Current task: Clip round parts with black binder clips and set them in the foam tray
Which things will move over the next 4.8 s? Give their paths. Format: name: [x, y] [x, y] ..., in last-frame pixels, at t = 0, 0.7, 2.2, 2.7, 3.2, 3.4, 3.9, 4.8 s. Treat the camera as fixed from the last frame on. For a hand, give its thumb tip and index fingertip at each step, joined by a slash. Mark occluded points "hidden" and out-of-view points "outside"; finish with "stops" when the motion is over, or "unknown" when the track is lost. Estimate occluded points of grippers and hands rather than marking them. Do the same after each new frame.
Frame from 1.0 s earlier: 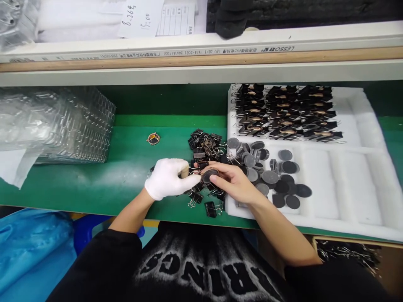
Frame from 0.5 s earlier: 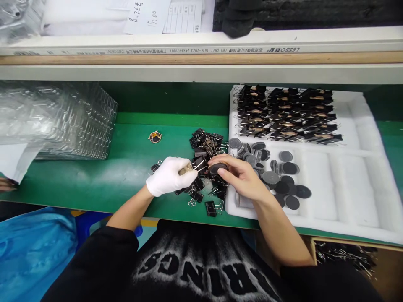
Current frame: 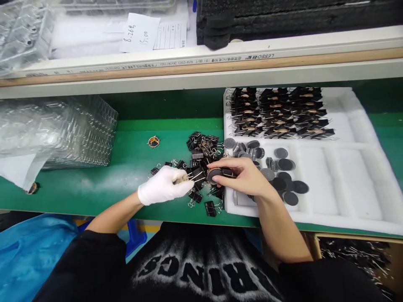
rose-gold watch case with dark pad: [214, 175] [211, 183] [381, 90] [362, 92] [345, 94] [338, 94] stops
black binder clip: [198, 176] [201, 185] [367, 91] [347, 93] [330, 94] stops
black binder clip: [227, 173] [223, 180] [402, 87] [377, 90] [355, 93] [347, 94] stops
rose-gold watch case: [154, 142] [154, 142] [154, 142] [154, 142] [154, 142] [154, 142] [156, 140] [175, 158]
dark grey round pad: hidden hidden hidden hidden hidden hidden [308, 154] [186, 158]
left hand: [190, 183]/[177, 189] [194, 193]/[178, 195] [173, 156]/[182, 156] [173, 158]/[183, 157] [150, 140]/[155, 134] [158, 143]/[145, 129] [160, 144]/[159, 135] [179, 161]/[184, 144]
right hand: [213, 177]/[207, 168] [211, 189]/[206, 179] [373, 88]/[381, 94] [355, 71]/[357, 80] unknown

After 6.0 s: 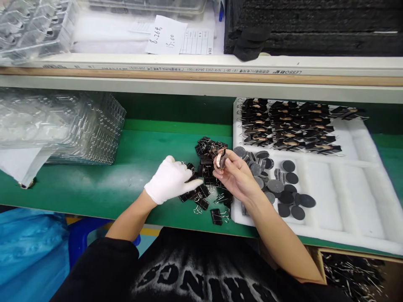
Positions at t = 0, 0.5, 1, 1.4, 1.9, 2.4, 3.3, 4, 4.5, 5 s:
rose-gold watch case: [220, 160] [220, 161] [219, 164] [210, 173] [207, 177] [207, 177] [218, 161] [208, 168] [189, 145] [180, 141]
dark grey round pad: [223, 161] [222, 162] [221, 165] [212, 173] [209, 179] [209, 178] [219, 161] [211, 167] [190, 144] [182, 141]
black binder clip: [190, 168] [191, 169] [191, 168] [195, 165] [195, 173] [196, 177] [172, 146] [164, 140] [166, 144] [166, 144]
left hand: [202, 183]/[182, 183] [190, 176]/[176, 182] [200, 184]/[180, 184] [186, 162]/[181, 177] [194, 180]/[179, 182] [199, 184]/[182, 185] [175, 150]/[163, 164] [171, 139]/[162, 143] [168, 115]/[164, 119] [162, 121]/[162, 119]
right hand: [224, 159]/[218, 155] [223, 161]/[219, 163] [221, 164]/[217, 161] [212, 173]/[208, 169] [209, 178]/[206, 172] [207, 179]/[204, 174] [219, 160]/[217, 153] [211, 167]/[208, 161] [187, 145]/[187, 140] [179, 149]/[177, 138]

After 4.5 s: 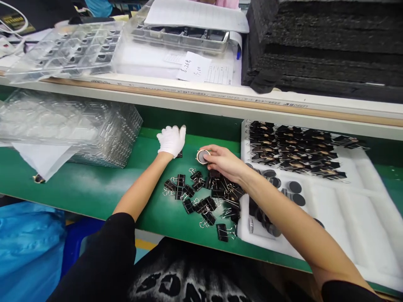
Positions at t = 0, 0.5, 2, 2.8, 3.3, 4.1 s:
rose-gold watch case: [203, 156] [193, 152] [204, 139] [224, 174] [227, 173] [239, 161]
dark grey round pad: [203, 156] [193, 152] hidden hidden hidden [239, 159]
black binder clip: [179, 154] [179, 154] [198, 134] [233, 171] [237, 171] [251, 157]
black binder clip: hidden hidden hidden hidden [215, 169] [230, 166]
left hand: [183, 127]/[177, 130] [176, 132]/[175, 130] [196, 145]/[186, 155] [215, 161]/[196, 167] [217, 175]/[197, 174] [223, 172]/[210, 182]
right hand: [200, 157]/[200, 152] [190, 160]/[189, 149] [196, 144]/[196, 139] [218, 186]/[219, 172] [223, 183]/[222, 168] [241, 160]/[240, 157]

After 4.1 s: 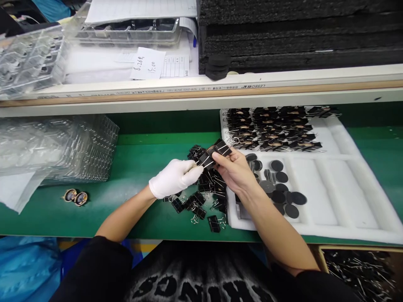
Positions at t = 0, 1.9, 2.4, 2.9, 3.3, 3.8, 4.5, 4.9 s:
rose-gold watch case: [213, 154] hidden hidden hidden [332, 122] stops
black binder clip: [222, 148] hidden hidden hidden [341, 121] stops
black binder clip: [205, 160] hidden hidden hidden [325, 124] stops
rose-gold watch case: [81, 199] [81, 199] [81, 199] [81, 199] [81, 199] [81, 199] [144, 198] [169, 185]
dark grey round pad: hidden hidden hidden hidden hidden [267, 193] [263, 192] [221, 200]
left hand: [200, 168]/[190, 180] [140, 152]/[146, 156] [54, 199]/[53, 200] [130, 195]/[121, 185] [149, 193]/[150, 181] [172, 192]/[176, 187] [148, 200]/[136, 193] [166, 188]/[166, 179]

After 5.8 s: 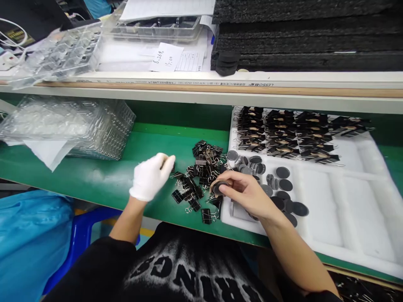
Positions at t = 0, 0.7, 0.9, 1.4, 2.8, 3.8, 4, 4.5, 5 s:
rose-gold watch case: [218, 188] [219, 187] [217, 203] [218, 201] [216, 190] [214, 191] stops
black binder clip: [173, 166] [210, 179] [206, 191] [179, 153] hidden [167, 154] hidden hidden hidden
left hand: [176, 163]/[171, 167] [204, 184]/[197, 179] [208, 203]/[201, 179] [174, 158]/[170, 167] [182, 167]/[181, 159] [182, 166]/[185, 156] [181, 166]/[182, 155] [182, 171]/[180, 161] [183, 164]/[175, 163]
right hand: [217, 187]/[215, 185] [217, 190]/[213, 186] [219, 202]/[211, 202] [219, 205]/[217, 208] [217, 196]/[216, 173] [211, 198]/[215, 174] stops

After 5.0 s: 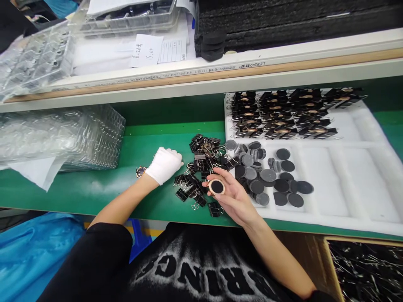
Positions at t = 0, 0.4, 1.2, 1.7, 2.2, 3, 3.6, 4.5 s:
rose-gold watch case: [217, 186] [222, 188] [194, 166] [184, 158] [205, 164] [223, 156] [222, 156] [220, 157]
left hand: [182, 162]/[174, 162] [179, 166]/[173, 161] [156, 137]/[159, 138] [154, 143]/[159, 146] [185, 150]/[187, 156] [219, 152]/[213, 162] [217, 152]/[209, 161] [216, 153]/[208, 161]
right hand: [215, 193]/[214, 170] [220, 194]/[218, 171] [183, 166]/[180, 159] [182, 164]/[181, 162] [194, 153]/[194, 155] [248, 133]/[216, 134] [232, 139]/[214, 137] [219, 157]/[214, 137]

